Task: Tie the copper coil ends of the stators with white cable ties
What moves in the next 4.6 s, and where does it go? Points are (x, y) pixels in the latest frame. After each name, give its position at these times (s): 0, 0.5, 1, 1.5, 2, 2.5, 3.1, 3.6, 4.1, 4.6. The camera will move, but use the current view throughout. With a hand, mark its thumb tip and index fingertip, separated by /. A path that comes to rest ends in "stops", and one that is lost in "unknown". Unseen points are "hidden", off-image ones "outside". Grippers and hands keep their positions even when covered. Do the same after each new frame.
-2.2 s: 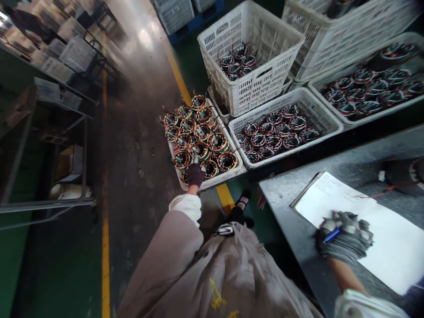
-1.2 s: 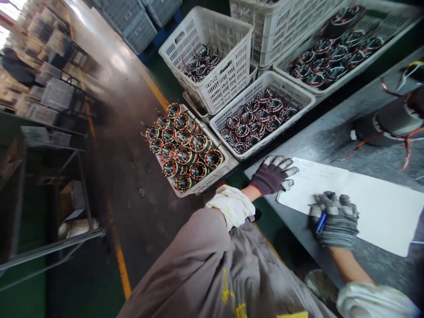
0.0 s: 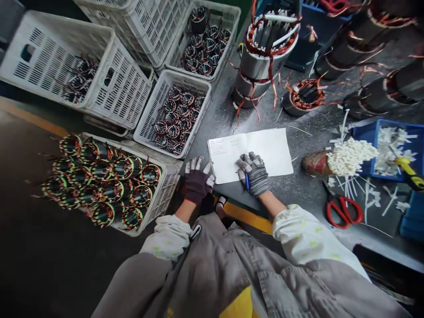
blue pen: (247, 180) (248, 181) (247, 180) (249, 181) (250, 181) (281, 150) (258, 148) stops
left hand: (213, 176)/(211, 163) (213, 168)/(212, 156) (213, 168)/(212, 157) (213, 172)/(213, 163) (214, 170)/(216, 161) (244, 165)/(247, 153) (239, 167)/(237, 164) (238, 168)/(236, 165) stops
right hand: (240, 171)/(238, 163) (240, 171)/(238, 163) (240, 171)/(237, 163) (240, 170)/(238, 163) (242, 171)/(239, 163) (263, 139)/(262, 138) (242, 142)/(243, 144) stops

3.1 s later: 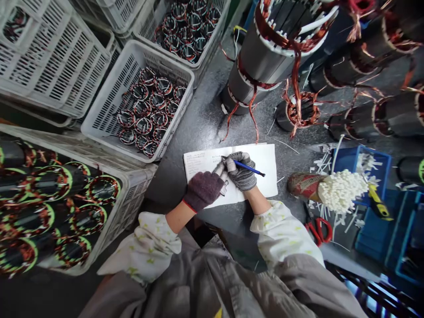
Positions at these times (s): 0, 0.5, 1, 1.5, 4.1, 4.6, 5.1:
blue pen: (246, 167) (246, 169) (245, 170) (246, 170) outside outside outside
left hand: (223, 187)/(219, 181) (222, 188)/(219, 183) (222, 189)/(221, 181) (220, 190)/(220, 182) (321, 289)/(309, 272) outside/(311, 299) (255, 292)/(252, 273)
right hand: (228, 159)/(229, 160) (227, 160)/(228, 160) (228, 160)/(229, 160) (228, 159)/(229, 160) outside unknown

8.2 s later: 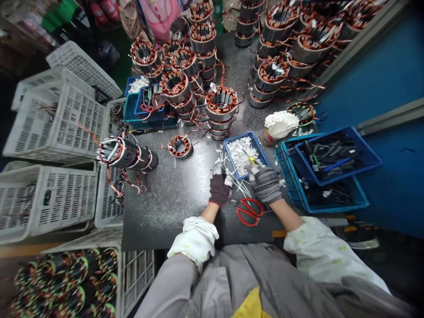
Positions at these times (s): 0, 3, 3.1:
left hand: (227, 177)/(219, 165) (151, 143)/(151, 131) (165, 149)/(164, 141)
right hand: (248, 172)/(246, 165) (204, 182)/(200, 177) (193, 197)/(188, 193)

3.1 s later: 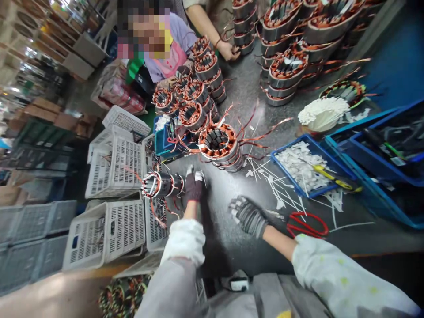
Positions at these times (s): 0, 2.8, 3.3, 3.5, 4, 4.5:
yellow utility knife: (333, 178) (333, 178) (333, 178) (333, 178) (329, 168) (327, 194)
stack of copper-wound stators: (223, 150) (199, 187) (205, 192) (217, 198) (252, 207) (260, 215)
single copper-wound stator: (217, 142) (186, 187) (189, 185) (200, 191) (233, 192) (233, 196)
left hand: (194, 173)/(192, 165) (204, 197)/(194, 199) (198, 207)/(192, 198) (214, 216)/(207, 210) (265, 217)/(247, 210) (242, 220)/(245, 218)

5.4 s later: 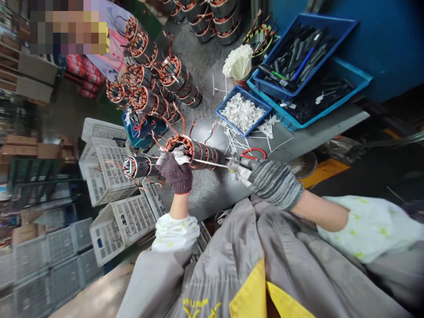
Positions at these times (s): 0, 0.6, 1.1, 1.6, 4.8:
yellow utility knife: (238, 169) (238, 168) (239, 164) (240, 161) (245, 161)
stack of copper-wound stators: (201, 155) (202, 153) (201, 152) (201, 154) (207, 148)
left hand: (178, 155)/(184, 150) (178, 155)/(182, 149) (177, 154)/(180, 148) (177, 159)/(183, 157) (204, 152)/(196, 146)

